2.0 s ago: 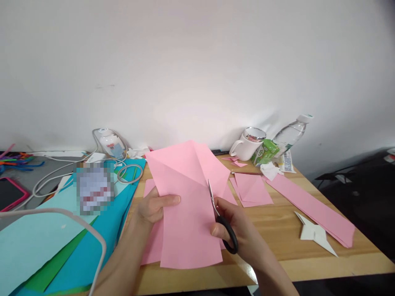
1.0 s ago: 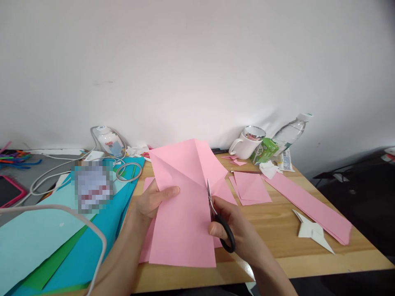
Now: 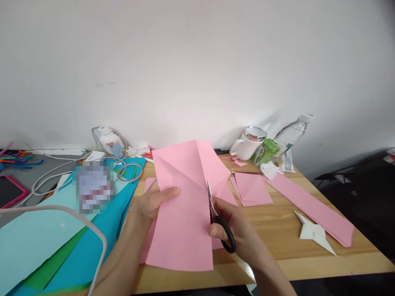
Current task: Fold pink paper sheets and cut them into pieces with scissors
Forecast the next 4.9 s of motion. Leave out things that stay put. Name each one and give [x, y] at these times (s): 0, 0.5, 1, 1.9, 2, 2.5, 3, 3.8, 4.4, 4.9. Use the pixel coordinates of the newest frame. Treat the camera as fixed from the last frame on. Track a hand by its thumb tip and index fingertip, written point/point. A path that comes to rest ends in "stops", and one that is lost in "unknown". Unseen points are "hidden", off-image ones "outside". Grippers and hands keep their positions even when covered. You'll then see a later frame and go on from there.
black-handled scissors: [215, 217] [215, 217] [215, 217] [216, 216] [218, 214] [229, 188] [225, 158] [236, 165] [224, 186] [221, 188]
creased pink paper sheet: [186, 195] [185, 195] [185, 195] [187, 194] [187, 190] [201, 147] [192, 169] [179, 173] [193, 163] [181, 161]
left hand: [180, 190]/[188, 181] [179, 190]/[187, 179] [179, 190]/[186, 178] [181, 192]/[188, 181] [178, 189]/[184, 175] [135, 158]/[153, 150] [174, 184]/[183, 174] [174, 173]/[176, 164] [195, 238]/[204, 178] [187, 168]/[184, 161]
right hand: [211, 230]/[210, 222] [209, 228]/[210, 222] [211, 230]/[208, 222] [208, 235]/[210, 219] [208, 227]/[213, 218] [236, 190]/[222, 187] [234, 150]/[230, 158] [223, 165]/[226, 163] [213, 177]/[219, 178] [208, 183]/[213, 182]

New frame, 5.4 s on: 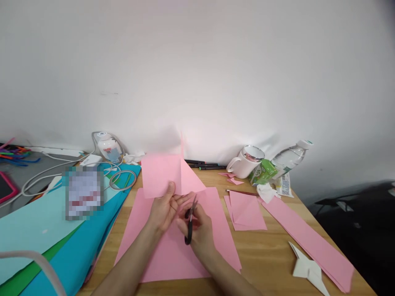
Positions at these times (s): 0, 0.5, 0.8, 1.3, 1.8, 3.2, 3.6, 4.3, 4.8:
black-handled scissors: [190, 220] [187, 230] [182, 234] [186, 225] [191, 224] stops
creased pink paper sheet: [170, 174] [167, 178] [163, 178] [168, 181] [170, 183] stops
left hand: [177, 181]/[176, 188] [176, 186]/[177, 179] [172, 186]/[170, 178] [179, 189]/[179, 183] [185, 193]/[183, 188] [182, 195]/[185, 196] stops
right hand: [176, 220]/[183, 215] [169, 239]/[178, 222] [165, 248]/[178, 224] [169, 236]/[183, 215] [176, 232]/[187, 216] stops

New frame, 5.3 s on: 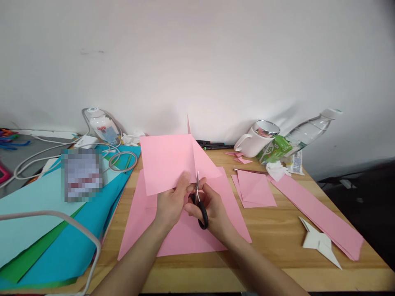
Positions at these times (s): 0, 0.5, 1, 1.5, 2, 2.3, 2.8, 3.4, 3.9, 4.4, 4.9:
creased pink paper sheet: [175, 162] [175, 162] [178, 162] [179, 162] [179, 162] [179, 163] [179, 162] [179, 163] [183, 164] stops
left hand: [190, 173]/[191, 175] [190, 174]/[190, 186] [192, 177]/[189, 183] [194, 180]/[190, 179] [193, 180]/[191, 182] [194, 180]/[191, 187] [197, 179]/[195, 196] [195, 179]/[197, 186] [194, 179]/[193, 175] [193, 178]/[194, 176] [194, 179]/[196, 180]
right hand: [183, 210]/[193, 196] [183, 209]/[194, 196] [185, 207]/[203, 193] [186, 205]/[198, 184] [186, 205]/[197, 181] [186, 203]/[197, 182] [185, 204]/[197, 185] [185, 202]/[197, 184] [187, 202]/[200, 174] [187, 202]/[199, 179] [188, 200]/[199, 174]

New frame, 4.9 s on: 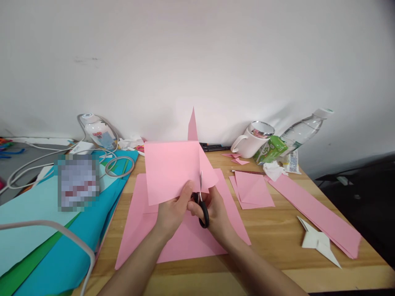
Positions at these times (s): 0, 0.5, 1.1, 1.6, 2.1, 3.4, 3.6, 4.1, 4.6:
creased pink paper sheet: [179, 169] [179, 168] [179, 168] [179, 169] [182, 168] [165, 163] [168, 164] [176, 165] [186, 171]
left hand: [191, 183]/[193, 184] [193, 185]/[193, 199] [193, 183]/[195, 194] [194, 183]/[196, 203] [191, 183]/[193, 182] [183, 173]/[181, 169] [185, 172]/[176, 158] [183, 171]/[180, 160] [189, 178]/[187, 170]
right hand: [185, 205]/[196, 177] [184, 204]/[196, 178] [185, 203]/[197, 179] [185, 203]/[197, 180] [186, 205]/[194, 188] [187, 212]/[195, 200] [189, 215]/[193, 196] [191, 217]/[190, 198] [195, 208]/[196, 193]

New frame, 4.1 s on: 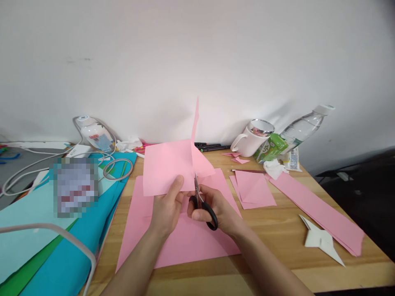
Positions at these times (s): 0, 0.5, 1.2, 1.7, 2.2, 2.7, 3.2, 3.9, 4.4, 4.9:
black-handled scissors: [201, 202] [206, 199] [209, 195] [210, 195] stops
creased pink paper sheet: [175, 167] [186, 172] [184, 174] [184, 175] [185, 175] [186, 175] [186, 175] [185, 175] [186, 175] [189, 175]
left hand: [182, 174]/[179, 162] [189, 181]/[186, 172] [190, 185]/[186, 177] [191, 185]/[186, 176] [192, 186]/[187, 177] [193, 185]/[187, 175] [193, 185]/[186, 174] [192, 184]/[188, 176] [191, 184]/[191, 181] [193, 185]/[189, 177]
right hand: [192, 221]/[191, 200] [196, 212]/[196, 195] [199, 206]/[196, 196] [199, 205]/[197, 197] [199, 204]/[195, 193] [198, 203]/[196, 194] [198, 204]/[197, 196] [198, 202]/[198, 200] [197, 201]/[198, 198] [201, 204]/[198, 195]

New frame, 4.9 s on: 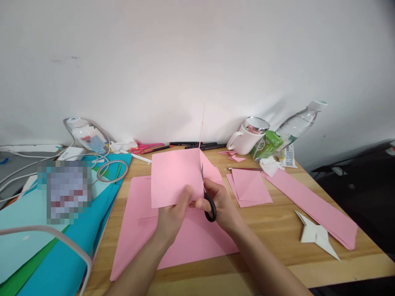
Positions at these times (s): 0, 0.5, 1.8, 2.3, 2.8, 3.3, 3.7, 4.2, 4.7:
left hand: [188, 186]/[184, 177] [190, 188]/[183, 176] [190, 188]/[188, 191] [194, 189]/[187, 180] [192, 189]/[187, 180] [193, 189]/[192, 191] [193, 189]/[192, 197] [194, 193]/[189, 181] [196, 191]/[192, 182]
right hand: [195, 206]/[193, 195] [197, 204]/[190, 191] [196, 201]/[196, 201] [197, 201]/[193, 192] [196, 200]/[195, 194] [195, 198]/[195, 196] [195, 196]/[194, 197] stops

